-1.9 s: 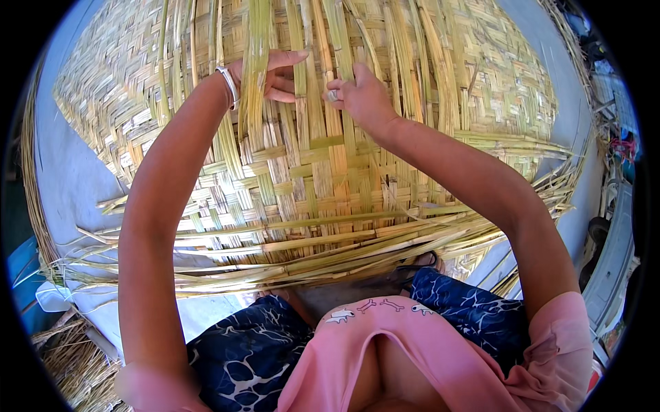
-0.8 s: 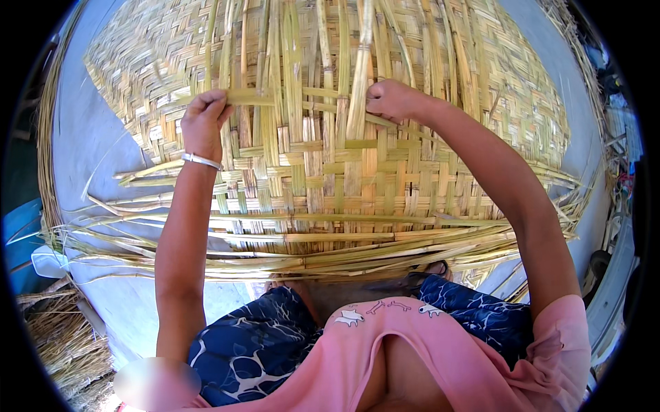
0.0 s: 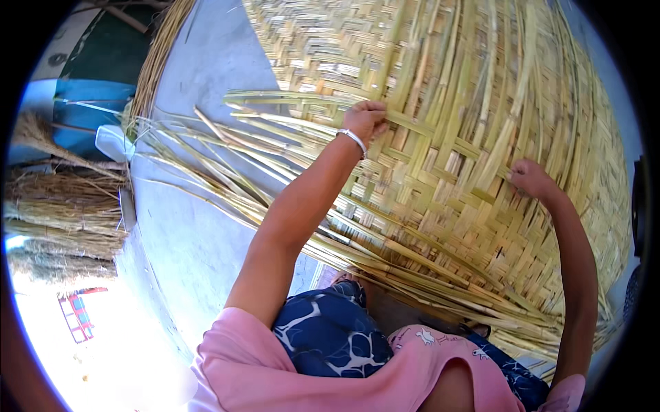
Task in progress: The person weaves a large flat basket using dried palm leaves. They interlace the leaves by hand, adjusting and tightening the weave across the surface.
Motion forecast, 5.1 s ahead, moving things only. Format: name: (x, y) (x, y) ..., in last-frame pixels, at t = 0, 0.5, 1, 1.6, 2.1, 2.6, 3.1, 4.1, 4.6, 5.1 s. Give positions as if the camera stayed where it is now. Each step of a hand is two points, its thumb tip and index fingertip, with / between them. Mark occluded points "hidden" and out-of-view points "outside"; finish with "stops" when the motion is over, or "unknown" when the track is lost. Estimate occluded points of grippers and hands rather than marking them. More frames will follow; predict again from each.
long green palm leaf strip: (410, 123) (414, 123) (455, 144) (448, 162) (452, 153) (448, 161) (447, 162) hidden hidden hidden
long yellow-green palm leaf strip: hidden hidden hidden hidden hidden hidden hidden (281, 111) (401, 95) (419, 97)
left hand: (382, 111)/(382, 107) (392, 111)/(393, 106) (436, 154)/(430, 101) (427, 155)/(421, 124) (410, 129)/(394, 125) (409, 142)/(397, 137) (412, 145)/(398, 141) (361, 134)/(355, 128) (385, 120)/(374, 115) (379, 120)/(366, 115)
right hand: (510, 174)/(515, 185) (516, 170)/(523, 176) (497, 171)/(504, 178) (487, 189)/(498, 192) (490, 178)/(494, 185) (488, 179)/(495, 187) (488, 181)/(495, 187) (402, 151)/(410, 149) (411, 141)/(418, 145) (412, 140)/(421, 147)

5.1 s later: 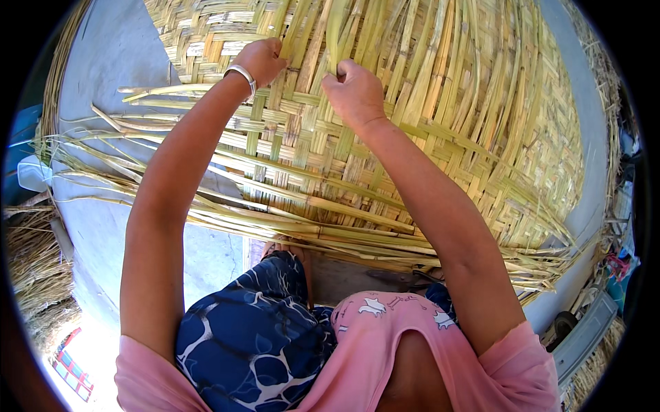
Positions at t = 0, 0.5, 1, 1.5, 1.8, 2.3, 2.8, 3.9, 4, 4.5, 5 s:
long yellow-green palm leaf strip: (334, 29) (342, 25) (342, 8) (241, 30) (221, 29) (218, 37) (185, 62) (212, 75) (212, 75) hidden hidden
narrow green palm leaf strip: hidden hidden hidden hidden hidden hidden hidden (495, 184) (495, 184) (517, 182) (552, 207)
left hand: (288, 61)/(272, 58) (297, 54)/(299, 45) (313, 48)/(312, 46) (257, 46)/(259, 36) (240, 76)/(241, 70) (269, 57)/(263, 42) (276, 73)/(256, 70) (300, 129)/(272, 102) (300, 128)/(274, 101) (343, 130)/(349, 104) (450, 144)/(443, 135)
right hand: (327, 77)/(339, 84) (334, 79)/(343, 89) (327, 81)/(335, 81) (317, 85)/(320, 80) (318, 90)/(319, 83) (325, 84)/(325, 74) (333, 108)/(328, 101) (458, 169)/(444, 154) (482, 194)/(476, 176) (504, 160)/(495, 154) (547, 190)/(537, 179)

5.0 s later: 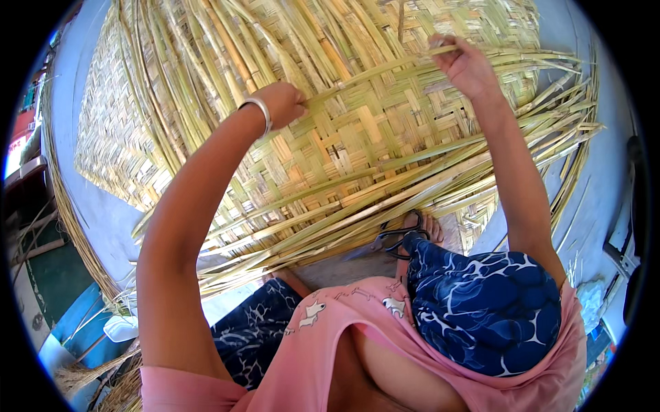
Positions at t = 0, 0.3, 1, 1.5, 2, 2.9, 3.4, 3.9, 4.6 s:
narrow green palm leaf strip: (412, 58) (361, 55) (217, 56) hidden hidden hidden hidden hidden hidden
bunch of pale palm leaf strips: hidden hidden hidden hidden hidden (315, 42) (305, 30) (304, 28) (315, 30)
left hand: (304, 112)/(299, 108) (296, 110)/(291, 113) (258, 93)/(257, 88) (283, 75)/(284, 78) (282, 85)/(286, 81) (283, 86)/(284, 87) (273, 86)/(277, 84) (260, 79)/(279, 79) (275, 79)/(289, 83)
right hand: (460, 33)/(440, 35) outside (308, 36)/(310, 37) (296, 32)/(292, 37) (298, 33)/(299, 24) (306, 23)/(301, 32) (299, 40)/(310, 28) outside/(280, 12) (295, 19)/(283, 44)

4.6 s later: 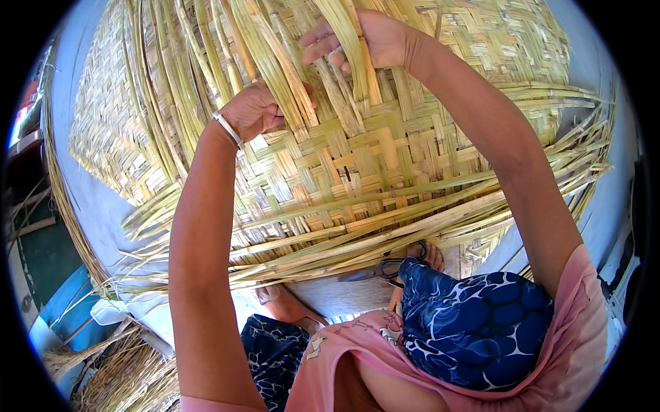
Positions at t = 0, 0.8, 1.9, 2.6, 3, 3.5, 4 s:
narrow green palm leaf strip: hidden (397, 39) (407, 77) (453, 73) (454, 67) (458, 82) (458, 77)
bunch of pale palm leaf strips: (351, 36) (352, 52) stops
left hand: (292, 85)/(307, 89) (302, 99)/(304, 93) (298, 93)/(300, 90) (294, 98)/(298, 88) (295, 96)/(296, 86) (288, 102)/(293, 100) (340, 138)/(312, 107)
right hand: (326, 17)/(307, 44) (470, 10)/(456, 7) (425, 61)/(416, 63) (380, 75)/(379, 69) (387, 75)/(385, 75) (389, 89)/(383, 85) (387, 79)/(384, 74)

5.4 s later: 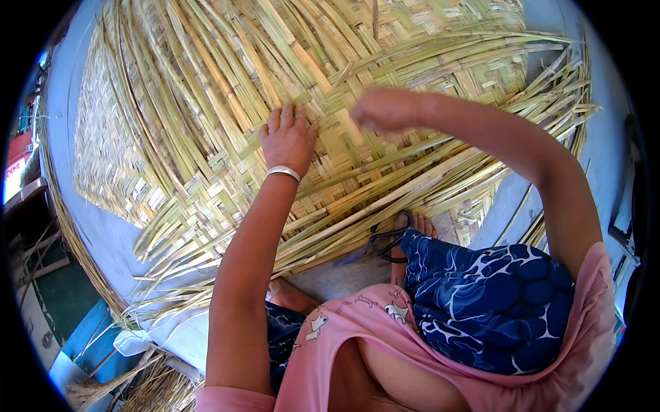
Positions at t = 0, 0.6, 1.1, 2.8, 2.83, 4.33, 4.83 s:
left hand: (313, 126)/(298, 105) (310, 117)/(307, 113) (307, 115)/(302, 112) (341, 62)/(335, 63) (338, 62)/(333, 64) (340, 62)/(334, 66) (350, 69)/(349, 67)
right hand: (369, 120)/(371, 126) (357, 81)/(355, 79) (386, 169)/(385, 164) (334, 28)/(340, 16) (333, 28)/(339, 17) (348, 43)/(342, 40) (387, 40)/(385, 37)

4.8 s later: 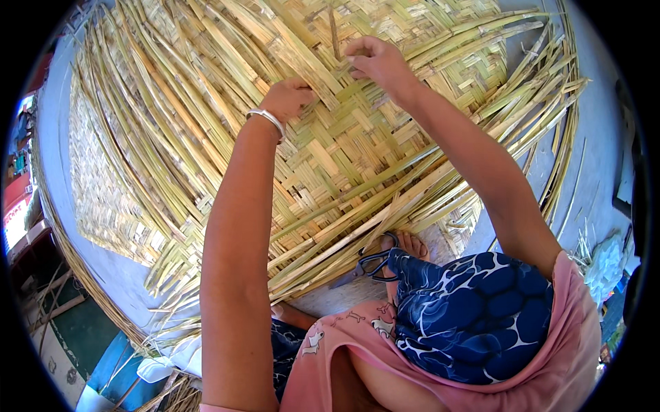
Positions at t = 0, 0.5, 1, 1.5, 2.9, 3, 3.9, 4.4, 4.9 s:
thin green palm leaf strip: hidden (386, 34) (392, 49) (393, 47) hidden hidden hidden hidden hidden
left hand: (315, 95)/(315, 92) (313, 84)/(301, 91) (318, 85)/(309, 93) (316, 88)/(312, 88) (321, 82)/(307, 86) (323, 83)/(307, 87) (316, 81)/(301, 85) (313, 81)/(302, 87) (324, 82)/(302, 88)
right hand: (347, 58)/(345, 55) (361, 73)/(355, 68) (340, 82)/(337, 66) (319, 66)/(322, 62) (370, 137)/(373, 129) (370, 136)/(374, 128) (342, 103)/(347, 94) (343, 104)/(348, 96) (346, 68)/(356, 67)

